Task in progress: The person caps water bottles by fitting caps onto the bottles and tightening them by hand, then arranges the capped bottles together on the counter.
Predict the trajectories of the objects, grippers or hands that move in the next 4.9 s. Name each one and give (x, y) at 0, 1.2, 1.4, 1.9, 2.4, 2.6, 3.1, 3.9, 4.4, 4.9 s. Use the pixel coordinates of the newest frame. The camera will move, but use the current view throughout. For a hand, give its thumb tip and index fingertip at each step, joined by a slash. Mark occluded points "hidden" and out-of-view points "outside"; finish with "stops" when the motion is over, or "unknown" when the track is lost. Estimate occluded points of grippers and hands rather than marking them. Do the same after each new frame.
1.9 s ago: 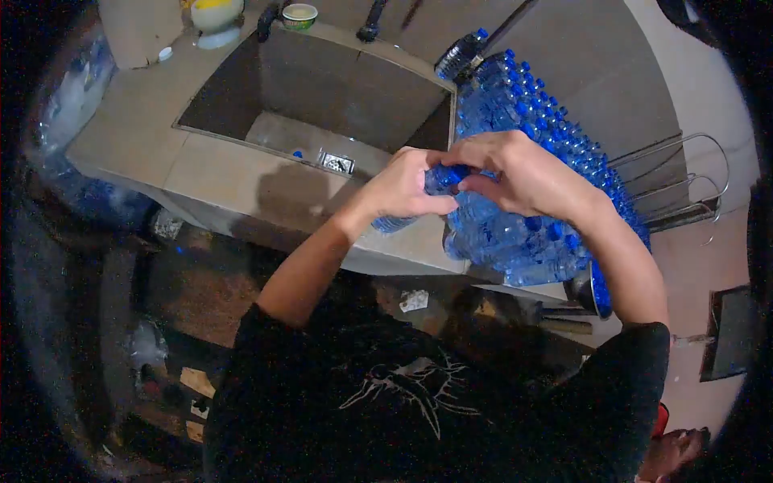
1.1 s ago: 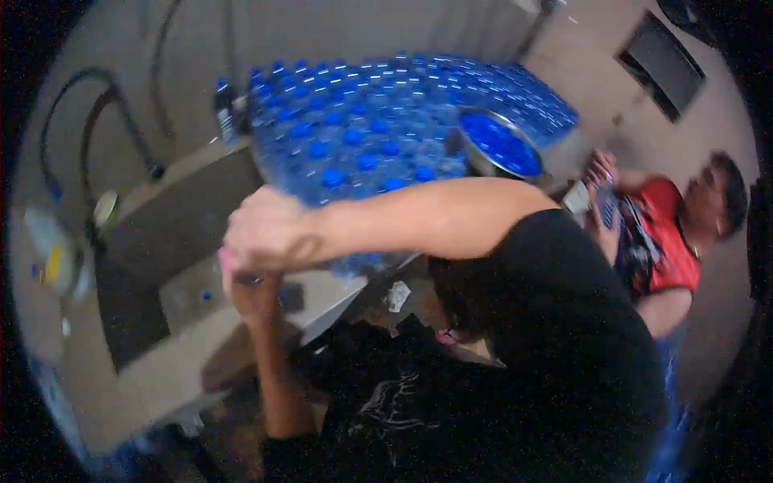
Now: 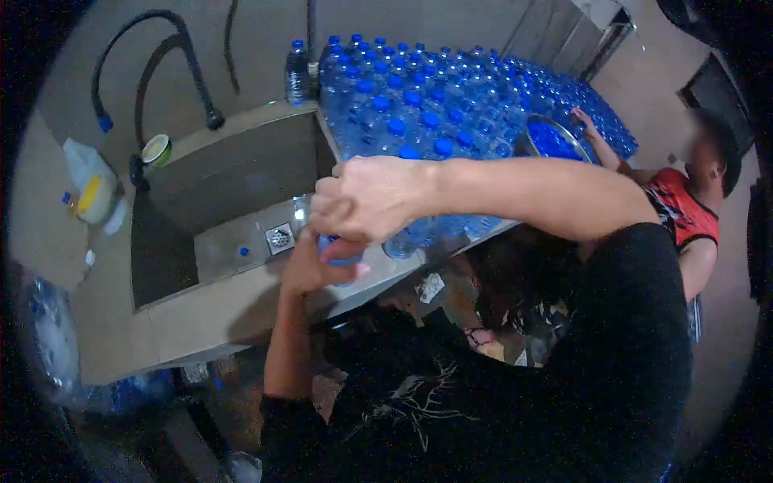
clear plastic water bottle: (338, 250) (459, 78) (445, 101) hidden hidden hidden hidden hidden hidden hidden
clear plastic water bottle: hidden hidden hidden (479, 118) (490, 37) (402, 20) (331, 237) (307, 252) (322, 239) (336, 225)
blue bottle cap: hidden hidden hidden hidden hidden hidden (545, 86) (302, 225) (308, 210) (313, 212)
left hand: (358, 271)/(348, 221) (417, 174)/(401, 141) (476, 127)/(463, 98) (481, 120)/(469, 99) outside outside (324, 222)/(310, 202) (335, 238)/(326, 204) (345, 219)/(315, 199) (340, 199)/(331, 187)
right hand: (338, 249)/(331, 219) (458, 50)/(467, 47) (439, 85)/(446, 80) (560, 159)/(563, 154) (565, 165)/(561, 162) (566, 156)/(561, 152) (543, 94)/(539, 82) (326, 219)/(292, 220) (318, 221)/(323, 203) (328, 208)/(343, 195)

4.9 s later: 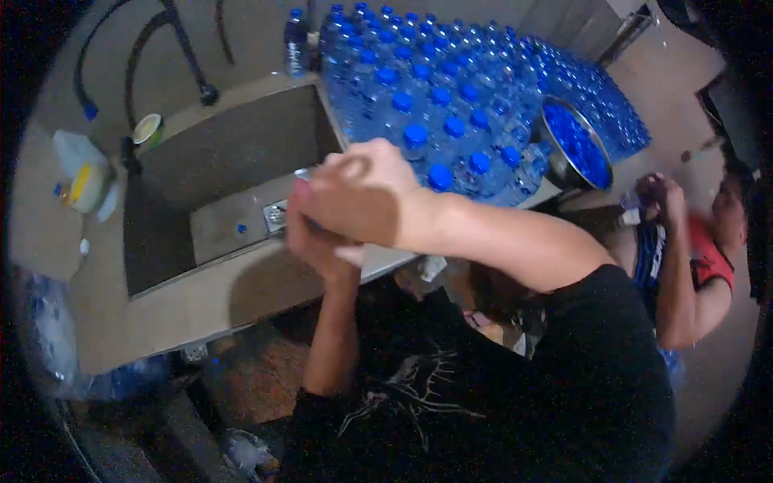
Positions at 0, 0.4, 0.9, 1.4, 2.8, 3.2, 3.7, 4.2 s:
clear plastic water bottle: (324, 229) (309, 258) (314, 245) (312, 239) (479, 95) hidden hidden hidden
clear plastic water bottle: hidden hidden hidden hidden hidden (500, 128) (501, 41) (335, 256)
left hand: (328, 200)/(319, 182) (340, 261)/(338, 221) (347, 228)/(323, 213) (348, 227)/(297, 198) (523, 129)/(509, 98) (507, 124)/(491, 103) outside (303, 238)/(284, 209)
right hand: (312, 213)/(331, 197) (305, 229)/(314, 200) (308, 239)/(313, 210) (304, 247)/(305, 210) (482, 85)/(477, 76) (578, 103)/(577, 106) (561, 153)/(559, 148) (569, 129)/(568, 121)

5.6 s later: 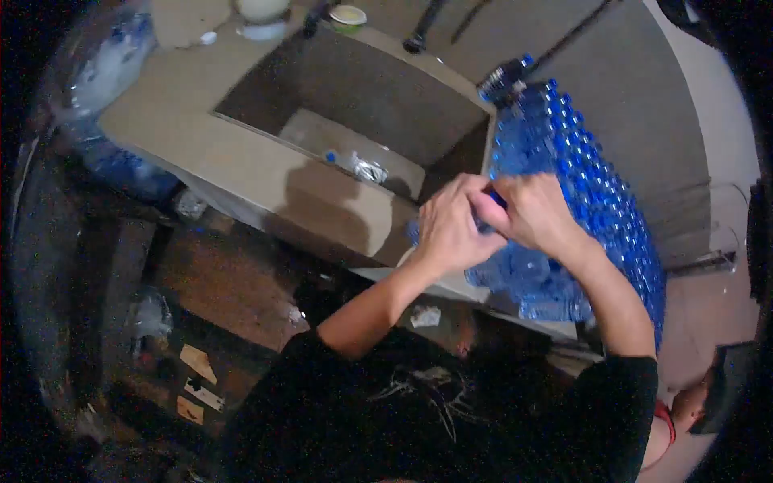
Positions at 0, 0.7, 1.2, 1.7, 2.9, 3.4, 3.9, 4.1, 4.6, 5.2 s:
clear plastic water bottle: (444, 220) (463, 230) (461, 242) (456, 224) (586, 227) (550, 233) stops
blue bottle cap: (495, 196) hidden hidden hidden (613, 213) (570, 226) stops
clear plastic water bottle: hidden hidden hidden hidden (592, 283) (596, 283) (673, 269) (686, 255) (495, 228) (447, 212)
blue bottle cap: hidden hidden hidden hidden hidden hidden hidden hidden (638, 217) (494, 192)
left hand: (498, 228)/(492, 180) (493, 228)/(479, 195) (490, 269)/(512, 223) (509, 236)/(498, 204) (583, 289)/(605, 241) (596, 286)/(600, 263) (693, 249)/(697, 229) (718, 241)/(722, 216) (502, 208)/(510, 182) (489, 224)/(492, 194)
right hand: (475, 203)/(503, 197) (486, 183)/(506, 206) (499, 225)/(517, 215) (506, 208)/(521, 215) (627, 235)/(631, 236) (637, 283)/(639, 280) (608, 307)/(610, 298) (618, 301)/(622, 291) (636, 224)/(634, 210) (512, 204)/(492, 178)

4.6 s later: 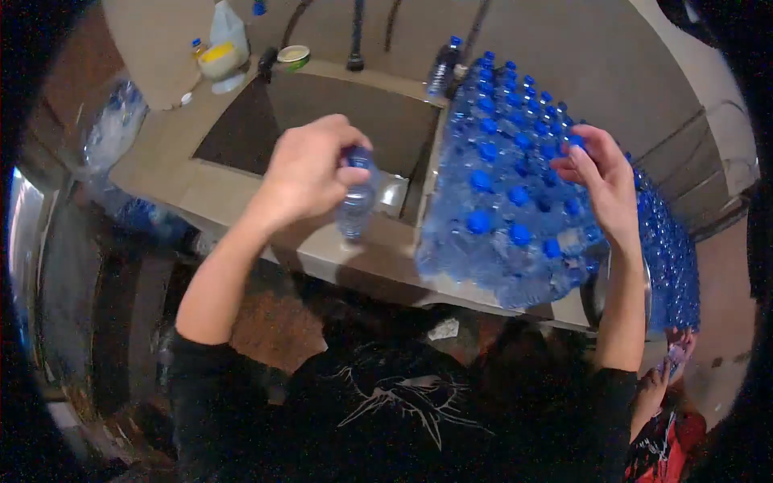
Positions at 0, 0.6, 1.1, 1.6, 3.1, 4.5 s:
clear plastic water bottle: (355, 197) (342, 199) (342, 196) (352, 207) (385, 215) (610, 212)
blue bottle cap: (575, 144) (362, 164) (388, 158) hidden (396, 185) (672, 186)
left hand: (358, 176)/(360, 148) (364, 198)/(374, 170) (380, 180)/(355, 146) (377, 207)/(379, 168) (403, 223)/(417, 186) (428, 262)/(430, 204)
right hand: (573, 152)/(569, 137) (356, 167)/(329, 149) (344, 161)/(374, 152) (355, 163)/(380, 160) (383, 187)/(408, 165) (668, 184)/(667, 184)

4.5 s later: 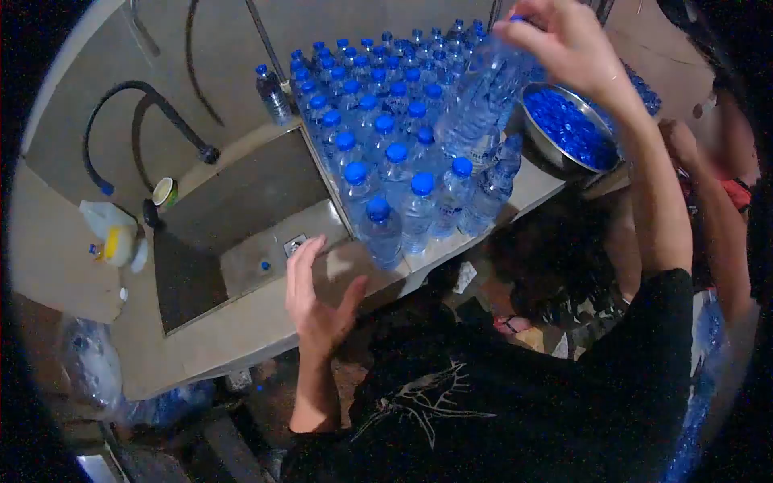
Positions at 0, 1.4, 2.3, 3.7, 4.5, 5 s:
clear plastic water bottle: (481, 97) (463, 174) stops
blue bottle cap: (517, 22) (468, 152) stops
clear plastic water bottle: (481, 209) (503, 229) (251, 309) (265, 294) (263, 279) (408, 301)
blue bottle cap: hidden (562, 120) (234, 278) hidden hidden (445, 247)
left hand: (365, 277)/(323, 237) (502, 234)/(486, 214) (257, 295)/(236, 273) (260, 263)/(256, 243) (271, 256)/(262, 238) (392, 337)/(363, 317)
right hand: (506, 26)/(509, 25) (557, 127)/(561, 118) (237, 290)/(211, 290) (232, 272)/(254, 270) (234, 280)/(244, 272) (423, 264)/(433, 248)

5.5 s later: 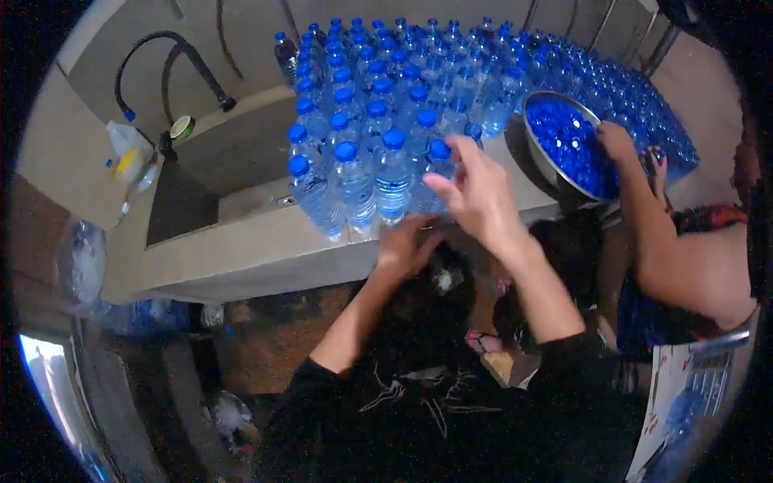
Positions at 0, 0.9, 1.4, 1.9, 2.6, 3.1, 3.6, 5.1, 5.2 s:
clear plastic water bottle: hidden (402, 33) (403, 24) outside (216, 217) (208, 214) (218, 212) (216, 210) (222, 206)
blue bottle cap: hidden hidden hidden hidden (319, 104) (187, 182) (190, 187) hidden hidden
left hand: (440, 237)/(434, 221) (401, 21)/(402, 10) (404, 11)/(391, 2) outside (204, 194)/(195, 179) (215, 199)/(205, 169) (224, 202)/(228, 174) (235, 186)/(217, 185) (242, 186)/(221, 180)
right hand: (440, 176)/(455, 159) (571, 175)/(576, 157) (593, 168)/(596, 159) (585, 153)/(591, 148) (319, 108)/(303, 94) (194, 185)/(182, 176) (194, 190)/(188, 183) (197, 180)/(221, 185) (207, 182)/(231, 188)

